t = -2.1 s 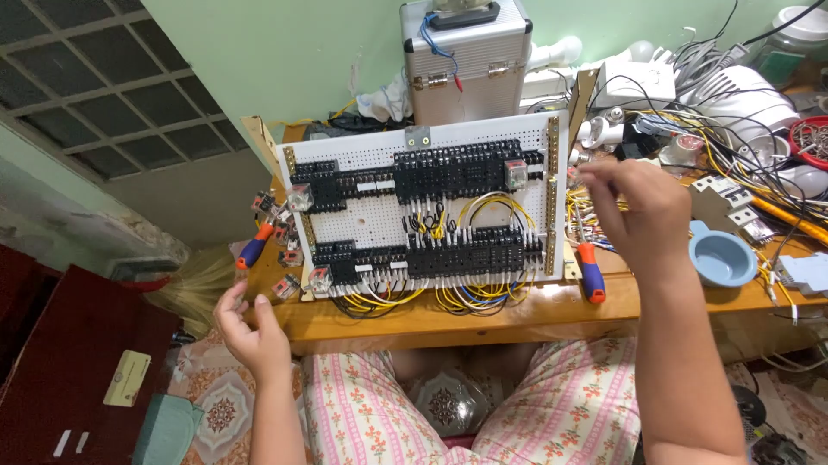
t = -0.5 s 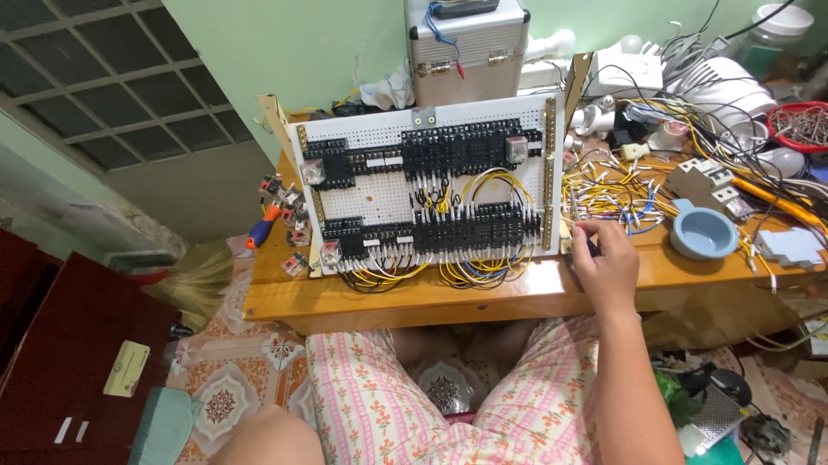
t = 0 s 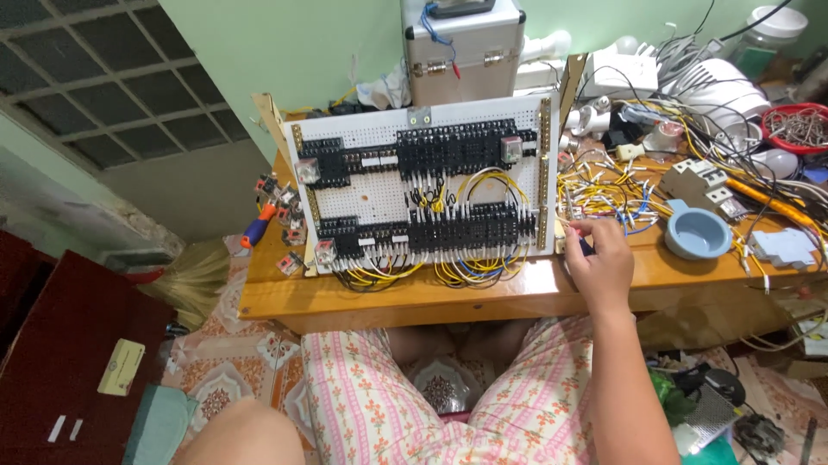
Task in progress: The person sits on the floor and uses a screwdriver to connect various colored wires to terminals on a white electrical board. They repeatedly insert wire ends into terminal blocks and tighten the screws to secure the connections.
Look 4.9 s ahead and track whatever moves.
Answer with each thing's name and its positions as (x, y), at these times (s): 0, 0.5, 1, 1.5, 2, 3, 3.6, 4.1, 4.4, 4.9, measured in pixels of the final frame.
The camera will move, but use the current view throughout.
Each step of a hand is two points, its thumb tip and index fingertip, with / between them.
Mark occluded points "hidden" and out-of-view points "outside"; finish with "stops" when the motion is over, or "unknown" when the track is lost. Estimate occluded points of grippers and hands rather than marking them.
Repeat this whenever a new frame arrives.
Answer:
orange and blue screwdriver: (583, 245) (589, 226) (542, 301) (381, 320) (303, 297) (211, 144) (247, 152) (262, 143) (255, 138) (254, 136)
blue wire: hidden hidden (574, 270) hidden hidden hidden (380, 152) hidden hidden hidden
right hand: (569, 230)/(572, 226) (580, 234)/(596, 213) (534, 299)/(557, 298) (407, 368)/(399, 337) (366, 282)/(356, 276) (317, 127)/(318, 130) (304, 138)/(301, 139) stops

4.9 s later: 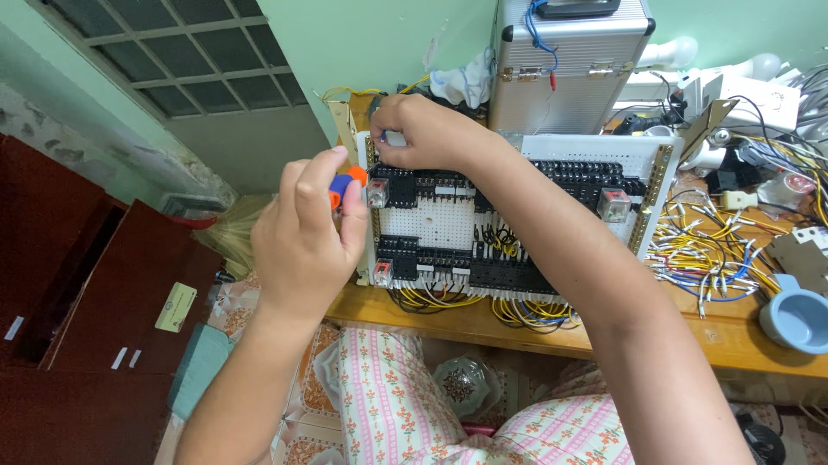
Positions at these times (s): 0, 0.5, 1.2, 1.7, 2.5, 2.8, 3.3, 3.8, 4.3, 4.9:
orange and blue screwdriver: (352, 181) (347, 192) (345, 199) (345, 199) (335, 192) (332, 197) (336, 197) (337, 200) (340, 191) (344, 191)
blue wire: hidden (457, 163) (444, 164) (442, 164) (439, 161) (439, 162) (443, 164) (443, 170) (445, 173) (443, 166)
left hand: (352, 185)/(336, 155) (372, 204)/(336, 171) (356, 205)/(337, 177) (366, 214)/(334, 167) (342, 208)/(310, 161) (352, 216)/(307, 168) (347, 206)/(323, 174) (351, 211)/(323, 172) (352, 188)/(319, 167) (340, 203)/(330, 154)

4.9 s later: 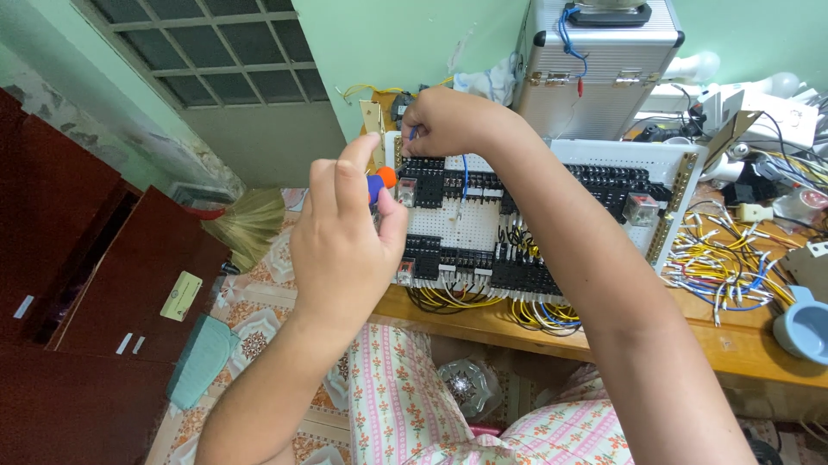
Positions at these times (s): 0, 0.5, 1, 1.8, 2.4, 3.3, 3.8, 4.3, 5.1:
orange and blue screwdriver: (382, 181) (392, 179) (394, 182) (389, 193) (455, 204) (525, 190) (531, 191) stops
blue wire: (466, 165) (467, 166) (468, 165) (466, 133) (459, 105) (467, 114) (465, 115) (466, 115) (473, 118)
left hand: (376, 192)/(372, 143) (387, 192)/(393, 132) (389, 186)/(408, 143) (379, 204)/(398, 166) (451, 220)/(442, 207) (519, 202)/(524, 188) (555, 210)/(546, 178) (551, 206)/(533, 133) (536, 202)/(554, 125)
right hand: (409, 150)/(410, 153) (408, 150)/(424, 147) (420, 141)/(426, 143) (545, 140)/(530, 157) (506, 133)/(504, 133) (522, 138)/(514, 142) (522, 140)/(514, 143) (523, 138)/(519, 146) (529, 139)/(530, 148)

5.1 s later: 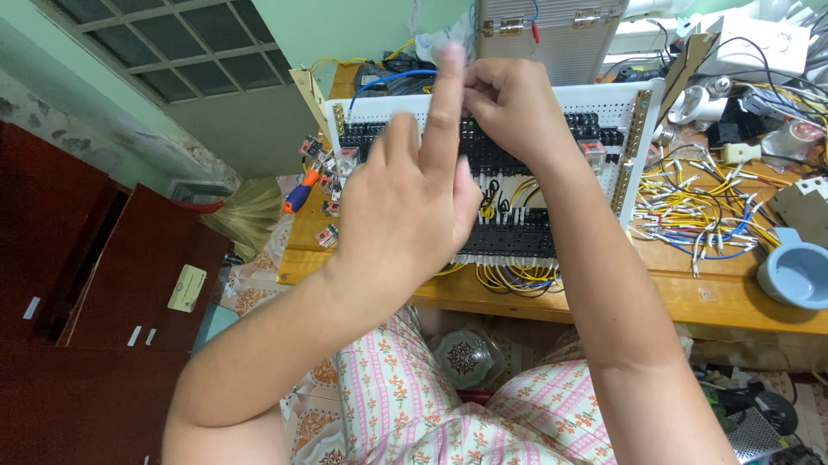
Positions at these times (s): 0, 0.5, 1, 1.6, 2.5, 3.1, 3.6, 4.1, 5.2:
orange and blue screwdriver: (453, 145) (453, 145) (438, 143) (445, 147) (454, 152) (456, 150) (448, 151) (431, 156) (445, 145)
left hand: (464, 157)/(453, 67) (471, 148)/(455, 78) (460, 155)/(414, 79) (477, 163)/(463, 85) (482, 165)/(452, 106) (472, 159)/(445, 100) (458, 157)/(436, 140) (434, 162)/(422, 149) (444, 151)/(440, 131)
right hand: (467, 91)/(468, 101) (473, 86)/(481, 104) (461, 89)/(458, 97) (472, 88)/(479, 100) (464, 92)/(458, 97) (461, 89)/(461, 97) (460, 90)/(455, 89) (462, 90)/(458, 93) (459, 99)/(447, 87)

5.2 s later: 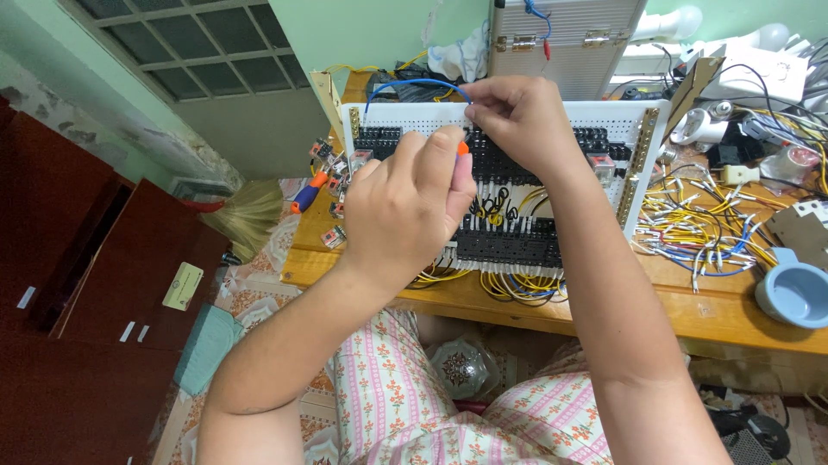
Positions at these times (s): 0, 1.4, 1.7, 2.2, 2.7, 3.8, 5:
orange and blue screwdriver: (462, 150) (462, 144) (463, 149) (465, 157) (467, 166) (465, 168) (593, 423)
left hand: (461, 155)/(459, 136) (479, 169)/(500, 110) (474, 161)/(496, 115) (482, 167)/(491, 104) (489, 174)/(487, 144) (498, 191)/(511, 182) (600, 454)/outside

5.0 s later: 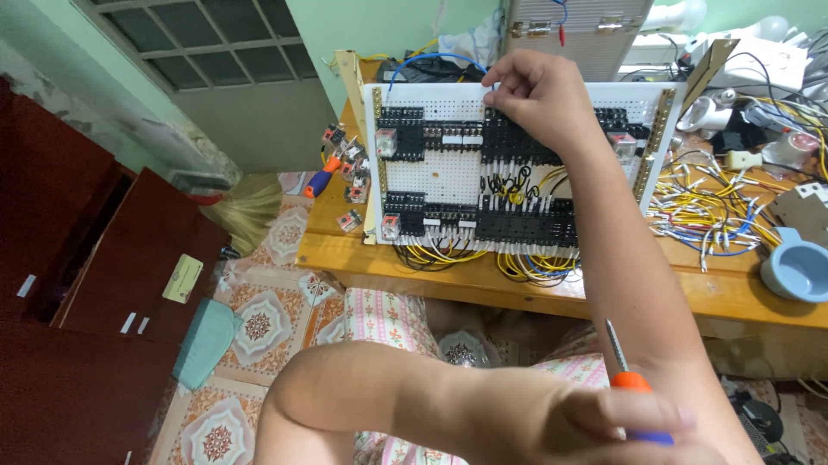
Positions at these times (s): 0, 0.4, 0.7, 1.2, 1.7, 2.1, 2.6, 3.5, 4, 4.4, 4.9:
orange and blue screwdriver: (630, 385) (469, 346) (352, 344) (337, 321) (352, 320) (348, 325) (353, 319) (359, 325) (366, 330) (366, 322) (280, 222)
short white wire: hidden hidden hidden hidden hidden hidden hidden (696, 138) (804, 69) (481, 62) hidden
left hand: (638, 413)/(672, 451) (484, 365)/(480, 359) (336, 314)/(357, 310) (327, 294)/(341, 303) (339, 287)/(352, 297) (337, 290)/(349, 301) (339, 288)/(351, 299) (343, 290)/(356, 302) (356, 293)/(361, 304) (355, 300)/(363, 298) (256, 223)/(233, 215)
right hand: (487, 96)/(487, 87) (487, 92)/(483, 80) (549, 246)/(540, 236) (710, 231)/(705, 227) (698, 195)/(705, 193) (669, 208)/(662, 203) (658, 203)/(657, 202) (715, 151)/(719, 154) (790, 80)/(812, 72) (499, 71)/(474, 48) (409, 86)/(385, 83)

